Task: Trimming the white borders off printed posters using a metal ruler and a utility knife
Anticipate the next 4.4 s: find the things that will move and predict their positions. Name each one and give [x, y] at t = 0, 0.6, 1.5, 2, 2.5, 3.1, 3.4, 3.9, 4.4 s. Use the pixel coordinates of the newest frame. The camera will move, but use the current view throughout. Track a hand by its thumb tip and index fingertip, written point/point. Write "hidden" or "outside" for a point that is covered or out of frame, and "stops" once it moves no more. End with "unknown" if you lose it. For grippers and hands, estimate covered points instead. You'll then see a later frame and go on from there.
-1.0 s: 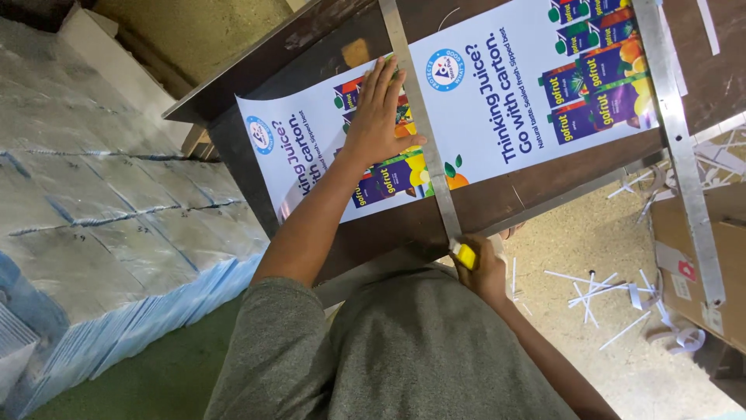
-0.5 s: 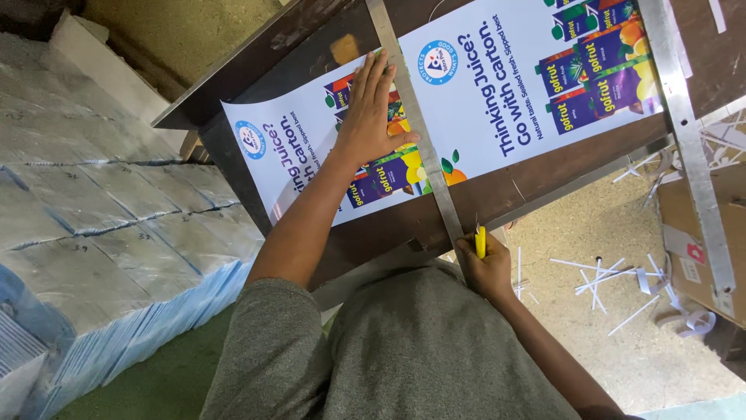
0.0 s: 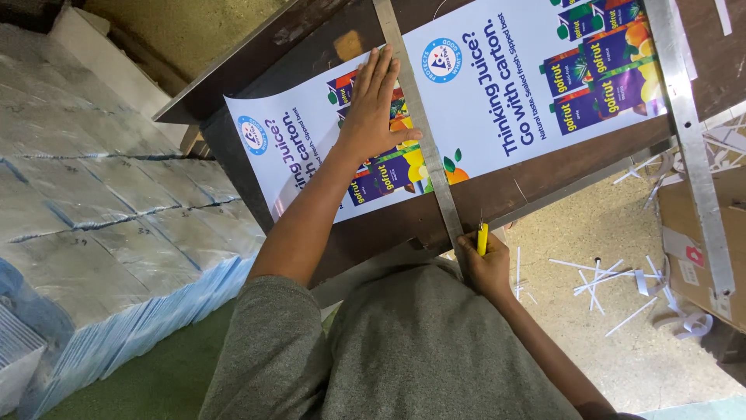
yellow utility knife: [483, 239] [480, 240] [479, 240] [480, 240] [497, 226] [420, 44] [416, 51] [424, 88] [462, 200]
narrow steel ruler: [425, 134] [426, 135] [423, 138] [423, 138] [428, 147] [433, 149] [434, 149] [436, 149] [430, 142]
left hand: [426, 130]/[398, 58] [426, 130]/[396, 58] [425, 132]/[394, 59] [425, 131]/[393, 59] [428, 140]/[393, 56] [428, 150]/[397, 54] [426, 149]/[400, 55] [421, 133]/[399, 50] [430, 145]/[397, 50]
right hand: [462, 240]/[463, 245] [461, 240]/[463, 245] [461, 239]/[465, 248] [462, 239]/[465, 249] [481, 224]/[493, 231] [431, 61]/[424, 28] [426, 68]/[419, 37] [434, 109]/[429, 79] [468, 220]/[463, 192]

